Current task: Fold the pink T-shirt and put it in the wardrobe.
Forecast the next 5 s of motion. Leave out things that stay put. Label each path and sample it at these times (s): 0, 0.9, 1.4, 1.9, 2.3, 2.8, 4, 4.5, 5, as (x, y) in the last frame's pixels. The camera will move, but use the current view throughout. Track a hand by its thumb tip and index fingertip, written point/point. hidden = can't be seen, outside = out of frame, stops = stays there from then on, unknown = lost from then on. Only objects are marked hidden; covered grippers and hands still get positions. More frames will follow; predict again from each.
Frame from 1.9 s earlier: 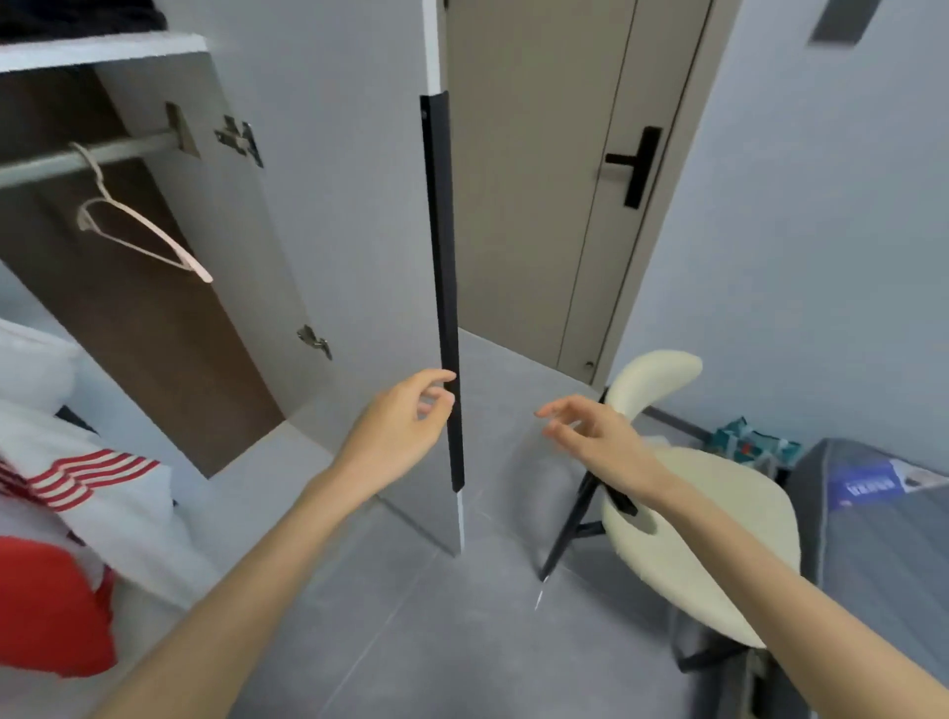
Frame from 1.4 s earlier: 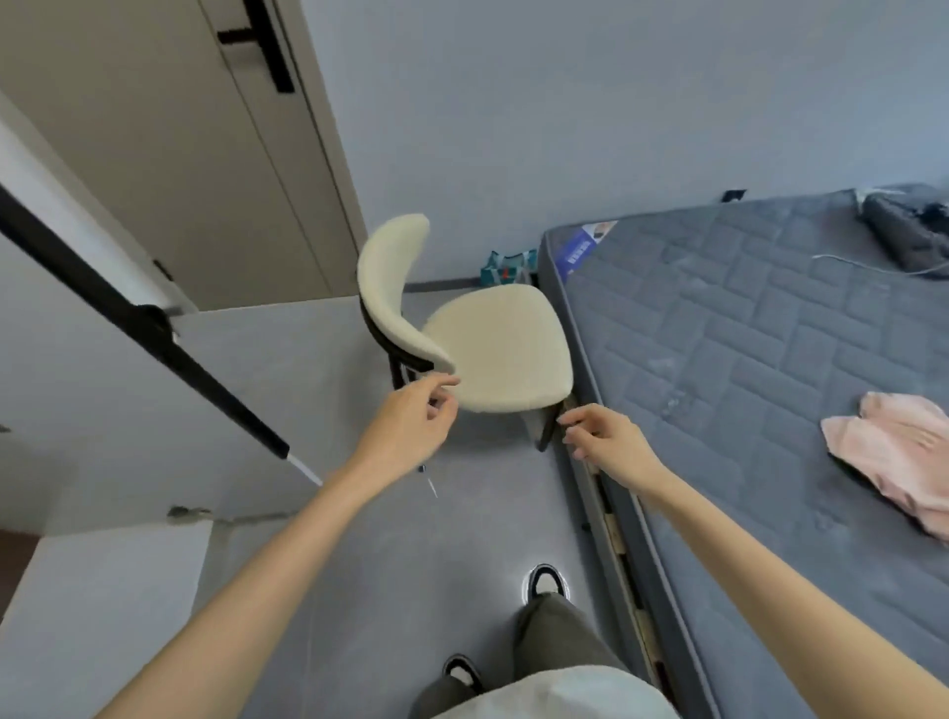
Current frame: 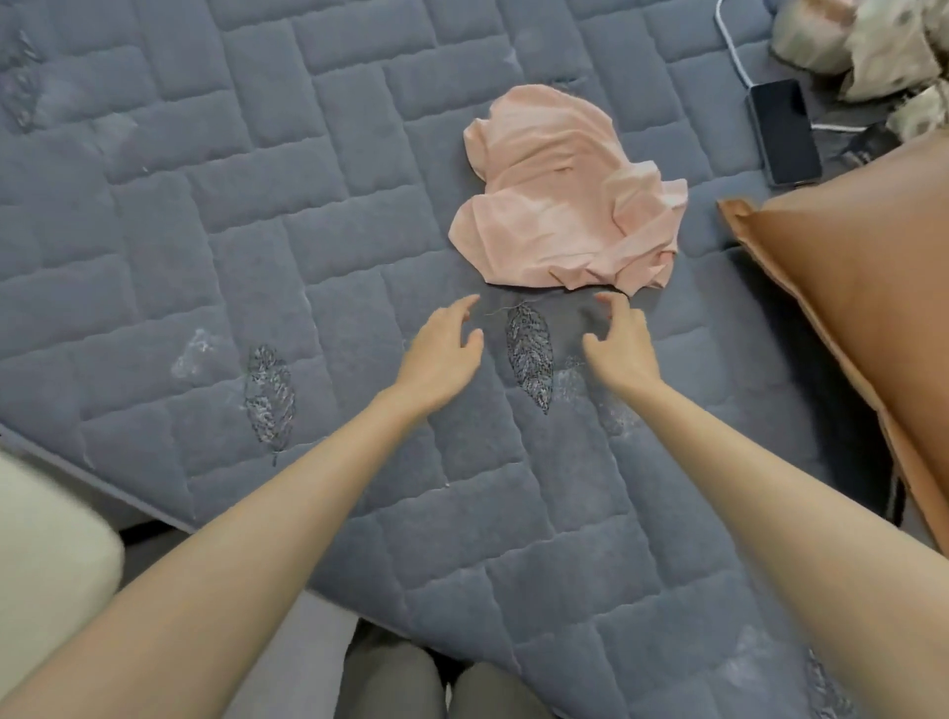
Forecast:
pink T-shirt: (564, 196) (517, 224) (172, 520) hidden hidden hidden hidden outside outside
left hand: (477, 328)/(474, 292) (410, 314)/(419, 307) outside unknown
right hand: (593, 336)/(597, 300) (553, 332)/(564, 342) (169, 479)/(197, 505) unknown

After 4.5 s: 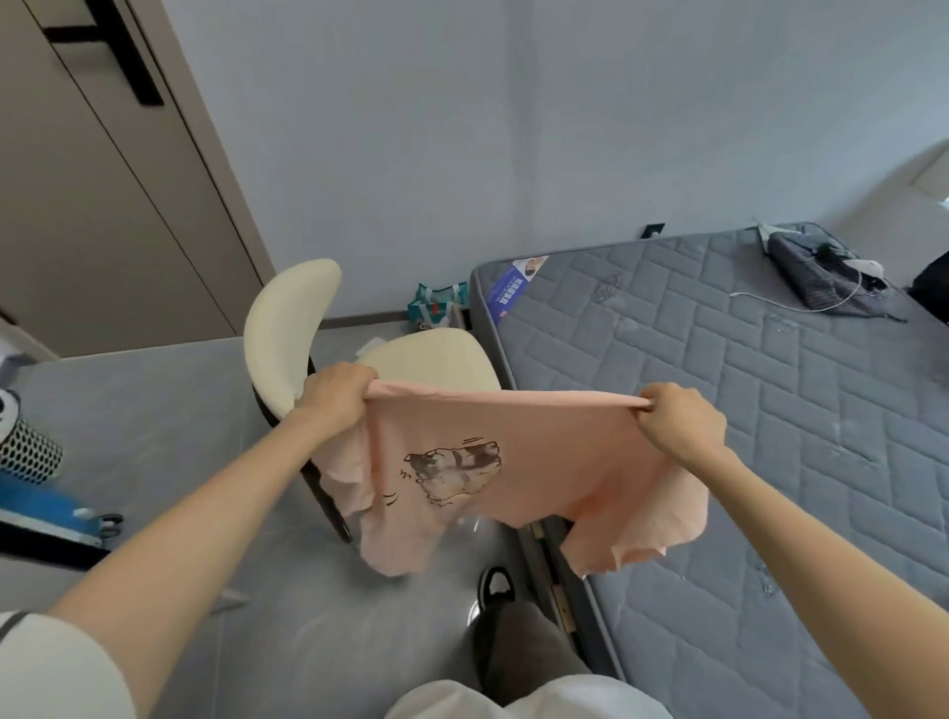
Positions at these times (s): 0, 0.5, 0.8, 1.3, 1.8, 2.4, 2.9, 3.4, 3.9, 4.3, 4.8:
pink T-shirt: (519, 460) (509, 358) (491, 310) (477, 356) (467, 377) (466, 373) (468, 374) (469, 369) (469, 372) (474, 376) (468, 385)
left hand: (348, 393)/(365, 393) (366, 293)/(370, 297) (371, 235)/(378, 235) (435, 344)/(438, 332) (393, 351)/(389, 356) (370, 335)/(368, 332) (398, 342)/(374, 352) (386, 337)/(374, 337) (383, 357)/(375, 355) (384, 416)/(358, 412) (389, 454)/(387, 460)
right hand: (649, 410)/(640, 415) (598, 298)/(583, 301) (575, 251)/(564, 252) (494, 332)/(488, 330) (453, 351)/(461, 357) (452, 327)/(454, 324) (450, 336)/(438, 322) (453, 348)/(442, 350) (441, 337)/(446, 337) (441, 382)/(447, 390) (449, 460)/(458, 470)

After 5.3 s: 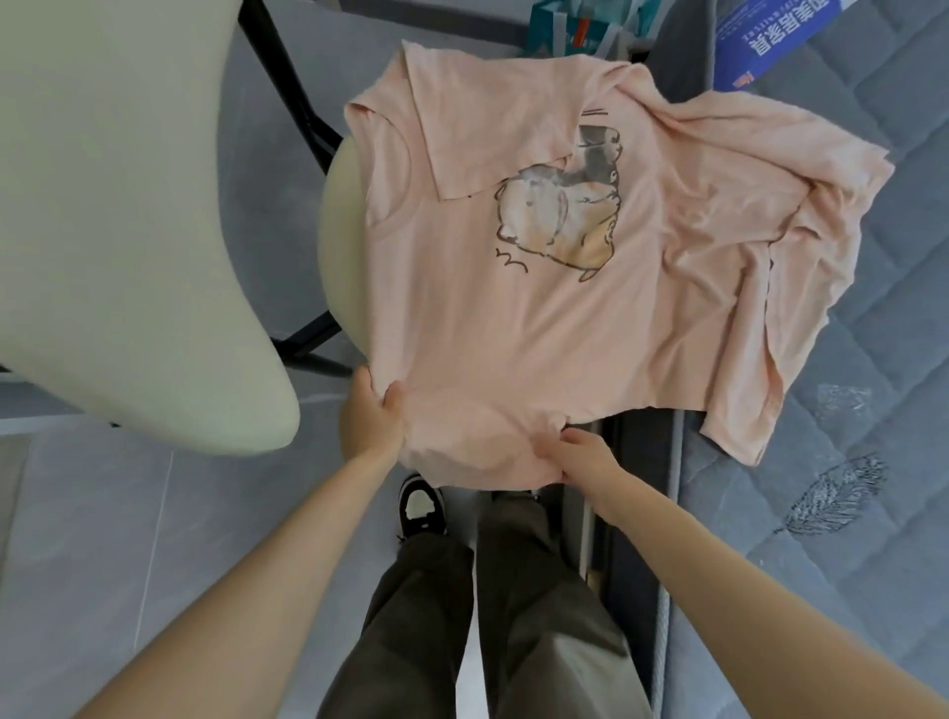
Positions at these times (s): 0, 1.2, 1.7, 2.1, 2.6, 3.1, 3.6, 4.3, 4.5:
pink T-shirt: (601, 267) (605, 235) (567, 236) (550, 234) (550, 229) (569, 227) (571, 201) (591, 220) (626, 235)
left hand: (392, 379)/(384, 383) (419, 341)/(380, 307) (362, 289)/(377, 307) (382, 249)/(389, 275) (404, 301)/(367, 313) (424, 305)/(378, 288) (354, 296)/(355, 292) (489, 265)/(474, 220) (563, 297)/(550, 242)
right hand: (534, 440)/(534, 451) (530, 253)/(501, 235) (411, 160)/(375, 157) (401, 144)/(372, 142) (406, 128)/(322, 107) (412, 134)/(369, 128) (402, 86)/(391, 92) (533, 98)/(510, 85) (599, 117)/(576, 104)

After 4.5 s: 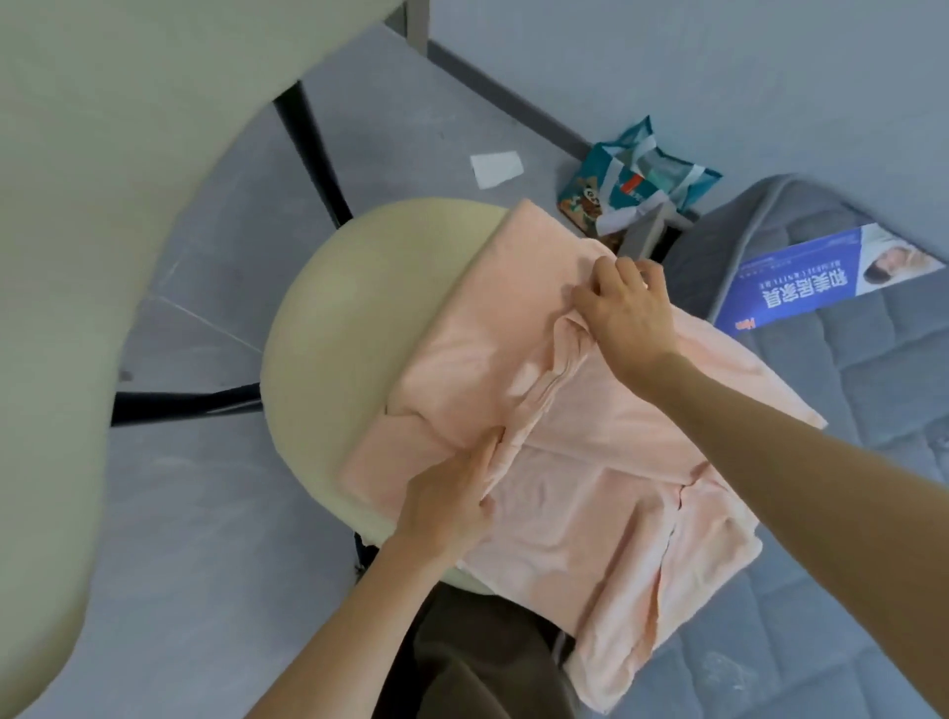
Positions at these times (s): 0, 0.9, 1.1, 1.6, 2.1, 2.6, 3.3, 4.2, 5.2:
pink T-shirt: (578, 445) (587, 441) (587, 446) (599, 459) (556, 456) (471, 382) (431, 351) (452, 368) (466, 396)
left hand: (492, 484)/(503, 421) (428, 576)/(436, 543) (451, 580)/(467, 558) (427, 491)/(402, 465) (431, 463)/(408, 462) (244, 323)/(250, 298) (291, 400)/(317, 347) (330, 394)/(316, 379) (314, 508)/(305, 479)
right hand: (597, 318)/(581, 294) (606, 341)/(631, 366) (538, 418)/(600, 414) (591, 481)/(586, 455) (521, 305)/(482, 260) (551, 175)/(537, 162) (557, 313)/(564, 297) (616, 405)/(592, 383) (661, 382)/(662, 378)

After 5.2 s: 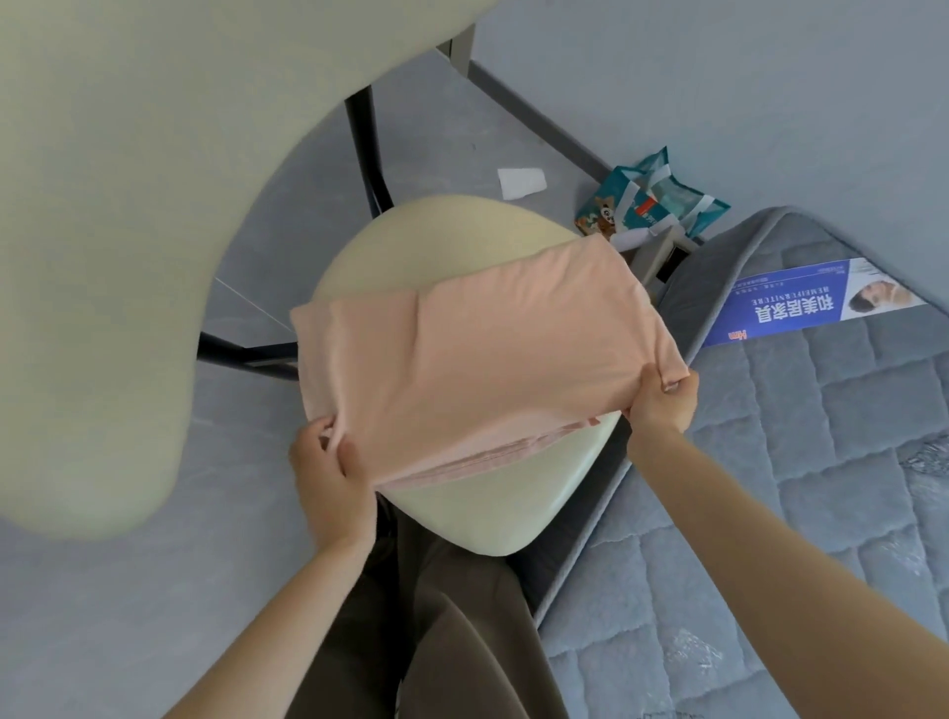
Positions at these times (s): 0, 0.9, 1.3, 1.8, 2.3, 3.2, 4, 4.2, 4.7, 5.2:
pink T-shirt: (482, 363) (492, 366) (489, 388) (491, 387) (642, 144) (504, 387) (510, 335) (505, 325) (495, 313) (498, 318)
left hand: (342, 444)/(336, 419) (429, 328)/(438, 288) (425, 348)/(381, 317) (455, 295)/(441, 304) (550, 34)/(542, 64) (438, 404)/(424, 384) (439, 296)/(434, 261) (427, 289)/(419, 257) (397, 289)/(392, 251) (504, 323)/(501, 280)
right hand: (655, 370)/(656, 367) (548, 418)/(559, 417) (584, 364)/(603, 363) (568, 328)/(575, 345) (824, 110)/(801, 170) (585, 458)/(578, 486) (571, 349)/(573, 333) (571, 319)/(593, 298) (584, 301)/(606, 262) (520, 317)/(527, 275)

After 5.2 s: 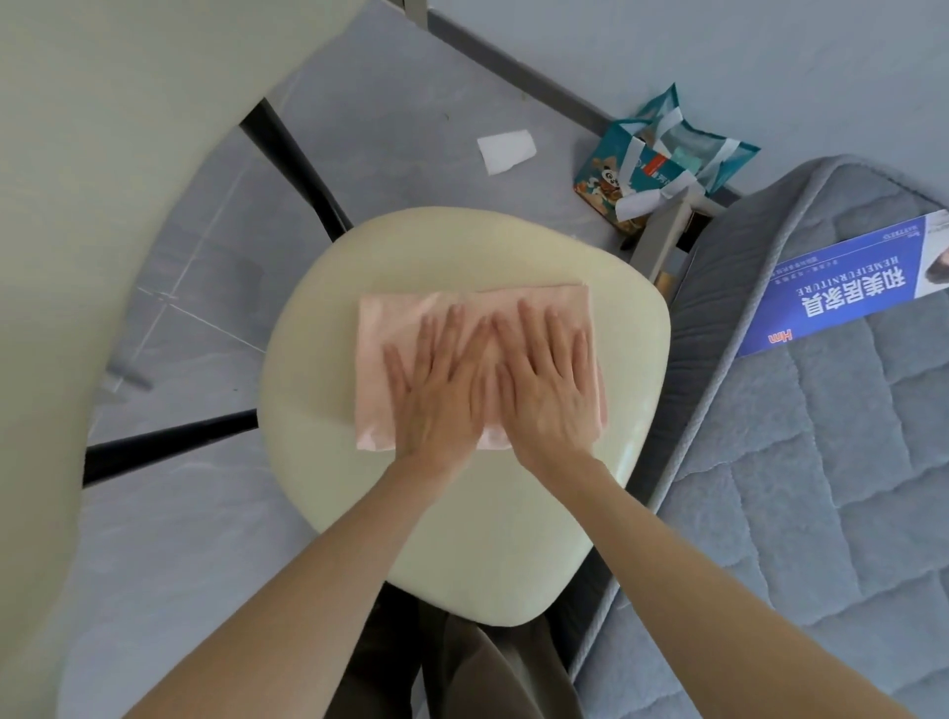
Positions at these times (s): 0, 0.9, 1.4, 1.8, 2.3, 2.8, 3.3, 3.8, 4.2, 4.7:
pink T-shirt: (477, 368) (482, 370) (491, 464) outside outside hidden hidden hidden hidden hidden
left hand: (486, 372)/(476, 320) (416, 345)/(365, 313) (393, 445)/(353, 392) outside/(222, 707) outside unknown
right hand: (503, 364)/(507, 310) (542, 336)/(586, 289) (574, 418)/(613, 361) outside/(636, 695) outside unknown

